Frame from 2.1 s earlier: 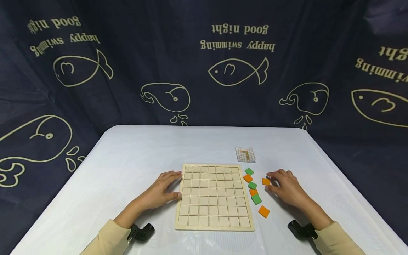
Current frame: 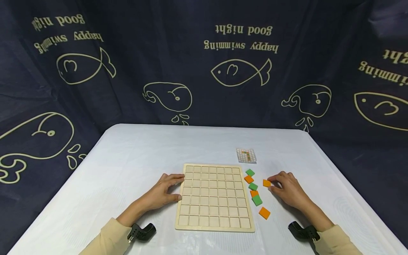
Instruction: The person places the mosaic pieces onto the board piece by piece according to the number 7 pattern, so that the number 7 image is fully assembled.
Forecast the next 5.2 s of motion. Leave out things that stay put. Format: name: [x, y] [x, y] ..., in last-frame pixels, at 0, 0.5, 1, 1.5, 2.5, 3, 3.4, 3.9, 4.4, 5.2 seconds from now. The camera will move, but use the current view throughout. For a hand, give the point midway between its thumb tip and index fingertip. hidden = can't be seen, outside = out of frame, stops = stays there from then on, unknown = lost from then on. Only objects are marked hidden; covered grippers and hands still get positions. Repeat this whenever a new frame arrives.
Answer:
orange square mosaic tile: [266, 183] [267, 183] [265, 181] [253, 178] [229, 174] [218, 173] [211, 172] [207, 173] stops
right hand: [270, 186] [271, 186] [268, 183] [256, 180] [231, 176] [221, 174] [213, 173] [207, 175] stops

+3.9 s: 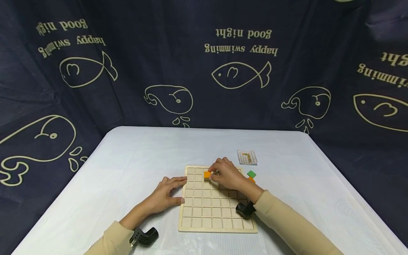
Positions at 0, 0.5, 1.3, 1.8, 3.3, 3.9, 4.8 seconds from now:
right hand: [209, 176] [208, 178] [208, 179] [208, 180] [233, 179] [248, 188] [260, 202]

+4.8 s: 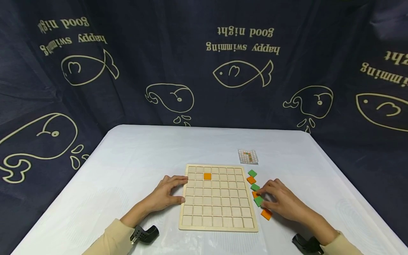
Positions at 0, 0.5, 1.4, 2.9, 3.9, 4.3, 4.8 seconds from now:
green square mosaic tile: [259, 201] [259, 201] [259, 201] [240, 185] [225, 179] [222, 177] [218, 177]
right hand: [261, 201] [262, 202] [262, 203] [243, 187] [229, 181] [224, 179] [221, 178]

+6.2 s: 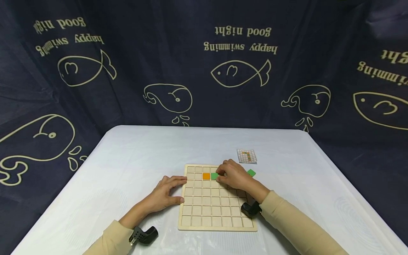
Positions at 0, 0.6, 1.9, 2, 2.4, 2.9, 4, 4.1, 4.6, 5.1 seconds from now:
right hand: [217, 178] [217, 179] [221, 176] [222, 175] [228, 178] [237, 182] [257, 194] [258, 195] [262, 203] [264, 214]

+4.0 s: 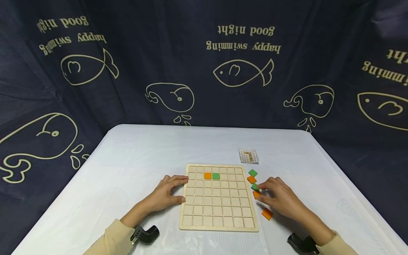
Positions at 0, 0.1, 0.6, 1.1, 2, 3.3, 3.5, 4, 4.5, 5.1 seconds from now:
orange square mosaic tile: [267, 214] [267, 214] [267, 214] [267, 214] [268, 214] [261, 203] [257, 199] [246, 190] [237, 183] [231, 177]
right hand: [258, 194] [260, 195] [264, 203] [266, 214] [269, 217] [265, 207] [261, 202] [250, 192] [241, 185] [234, 179]

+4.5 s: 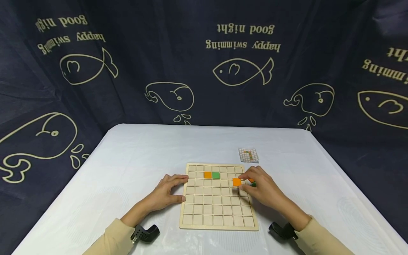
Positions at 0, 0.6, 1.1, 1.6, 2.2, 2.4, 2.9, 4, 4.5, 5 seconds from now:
orange square mosaic tile: [237, 182] [231, 176] [227, 173] [224, 172] [224, 173] stops
right hand: [241, 184] [234, 178] [231, 175] [227, 174] [226, 175] [227, 175] [227, 177] [227, 178] [227, 178] [230, 176]

